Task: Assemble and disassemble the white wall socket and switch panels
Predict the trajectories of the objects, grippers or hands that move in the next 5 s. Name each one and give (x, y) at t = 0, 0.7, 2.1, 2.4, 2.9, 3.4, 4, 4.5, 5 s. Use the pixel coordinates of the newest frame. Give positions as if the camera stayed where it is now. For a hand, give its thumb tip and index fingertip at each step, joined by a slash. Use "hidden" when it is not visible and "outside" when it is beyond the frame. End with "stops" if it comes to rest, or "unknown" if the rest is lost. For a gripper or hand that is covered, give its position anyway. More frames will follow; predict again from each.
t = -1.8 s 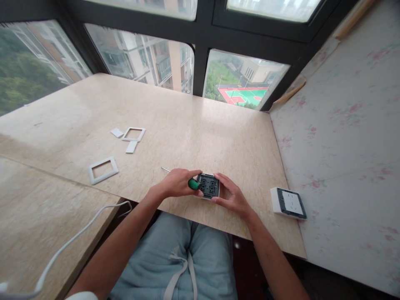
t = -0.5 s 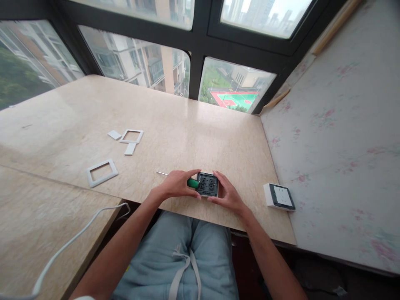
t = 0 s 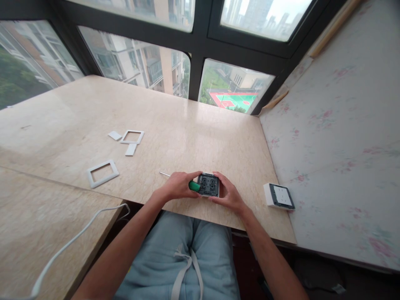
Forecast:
green-handled screwdriver: (192, 185) (192, 186) (195, 180) (194, 179) (194, 177) (195, 176) (194, 178) (193, 183) (193, 183)

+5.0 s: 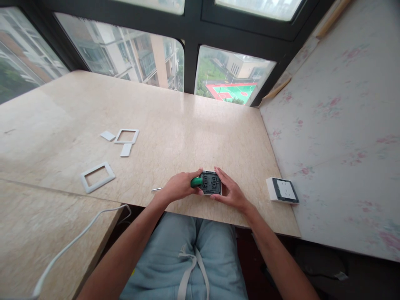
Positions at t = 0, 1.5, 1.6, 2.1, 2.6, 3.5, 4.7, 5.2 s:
green-handled screwdriver: (194, 182) (211, 151) (213, 150) (215, 151) (211, 150) (207, 152) stops
white switch rocker: (126, 150) (126, 150) (126, 150) (126, 150) (126, 150) (126, 150) (129, 154) (170, 156)
left hand: (200, 192)/(201, 169) (209, 156)/(217, 144) (211, 156)/(219, 143) (215, 156)/(219, 149) (208, 154)/(211, 147) (160, 169)/(162, 162) (160, 172)/(165, 169) (160, 172)/(165, 169)
right hand: (211, 197)/(215, 168) (219, 184)/(217, 168) (219, 183)/(218, 168) (220, 182)/(219, 168) (220, 182)/(219, 169) (225, 176)/(222, 174) (132, 161)/(124, 147) (172, 166)/(170, 143)

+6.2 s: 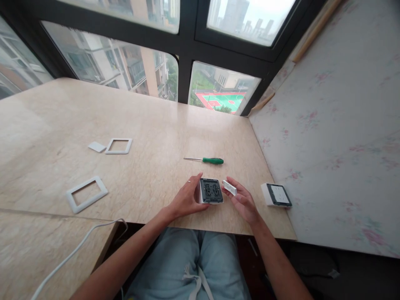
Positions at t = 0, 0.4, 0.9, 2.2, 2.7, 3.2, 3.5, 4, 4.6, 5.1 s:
switch box with dark mechanism: (211, 192) (205, 189) (205, 191) (202, 194) (199, 195) (206, 197) stops
white switch rocker: (229, 187) (224, 189) (216, 191) (210, 193) (205, 194) (211, 196) stops
left hand: (208, 205)/(204, 172) (207, 203)/(200, 171) (209, 206)/(202, 174) (207, 211)/(200, 180) (200, 212)/(193, 181) (204, 216)/(200, 184) (204, 215)/(200, 183) (204, 214)/(200, 184) (198, 217)/(192, 182) (123, 157)/(120, 153)
right hand: (237, 194)/(229, 178) (226, 200)/(226, 180) (218, 202)/(219, 180) (213, 198)/(206, 191) (209, 200)/(200, 189) (213, 202)/(210, 187) (213, 202)/(209, 187) (211, 202)/(209, 187) (212, 203)/(209, 186) (210, 209)/(216, 182)

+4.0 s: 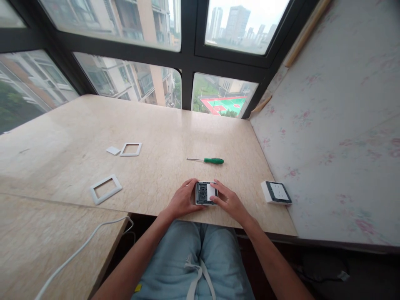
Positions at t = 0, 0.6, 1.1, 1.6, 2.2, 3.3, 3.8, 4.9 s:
switch box with dark mechanism: (206, 193) (206, 194) (207, 194) (207, 195) (207, 195) (211, 191) (216, 193) (216, 193)
white switch rocker: (113, 151) (113, 151) (113, 151) (113, 151) (112, 153) (202, 188) (204, 192) (207, 191)
left hand: (205, 208)/(200, 181) (199, 212)/(194, 180) (134, 158)/(132, 155) (112, 159)/(100, 145) (117, 158)/(110, 147) (201, 199)/(204, 178) (202, 201)/(207, 183) (205, 196)/(212, 185)
right hand: (211, 197)/(209, 184) (212, 198)/(210, 183) (210, 205)/(216, 180) (210, 203)/(216, 181) (210, 203)/(217, 182) (214, 202)/(225, 178) (216, 207)/(228, 181) (216, 208)/(225, 180)

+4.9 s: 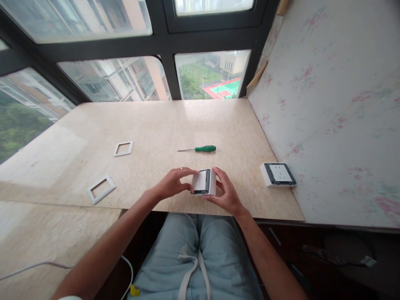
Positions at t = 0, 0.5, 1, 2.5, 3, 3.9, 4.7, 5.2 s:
switch box with dark mechanism: (204, 182) (207, 184) (208, 184) (203, 185) (206, 186) (185, 181) (174, 176) (172, 177)
white wall socket box: (278, 174) (278, 174) (278, 174) (278, 174) (278, 174) (278, 174) (212, 176) (208, 174)
white switch rocker: (202, 180) (211, 181) (212, 183) (207, 183) (210, 183) (189, 178) (178, 174) (177, 175)
white switch rocker: (196, 181) (203, 182) (204, 183) (199, 184) (202, 184) (182, 179) (170, 174) (169, 175)
left hand: (194, 187)/(199, 174) (198, 186)/(207, 176) (198, 189)/(209, 176) (197, 200)/(195, 171) (198, 204)/(193, 173) (181, 192)/(176, 169) (169, 188)/(166, 165) (169, 188)/(165, 165)
right hand: (204, 198)/(213, 168) (208, 198)/(216, 170) (208, 198)/(217, 171) (207, 197)/(213, 171) (209, 196)/(216, 172) (237, 183)/(233, 153) (215, 187)/(205, 165) (201, 187)/(195, 163)

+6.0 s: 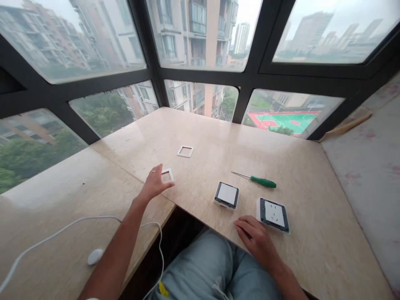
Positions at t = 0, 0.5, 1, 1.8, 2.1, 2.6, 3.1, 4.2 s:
white faceplate frame: (166, 177) (164, 179) (171, 175) (281, 222) (278, 215) (282, 210) (276, 213) (276, 213)
left hand: (173, 183)/(165, 164) (163, 187)/(159, 166) (168, 186)/(165, 161) (265, 221)/(303, 208) (266, 210)/(302, 197) (271, 224)/(278, 190) (268, 223)/(273, 194) (269, 222)/(275, 199)
right hand: (239, 226)/(233, 226) (239, 228)/(233, 225) (238, 228)/(233, 227) (301, 227)/(295, 220) (295, 221)/(289, 219) (301, 224)/(298, 222) (284, 230)/(291, 205) (283, 228)/(283, 204)

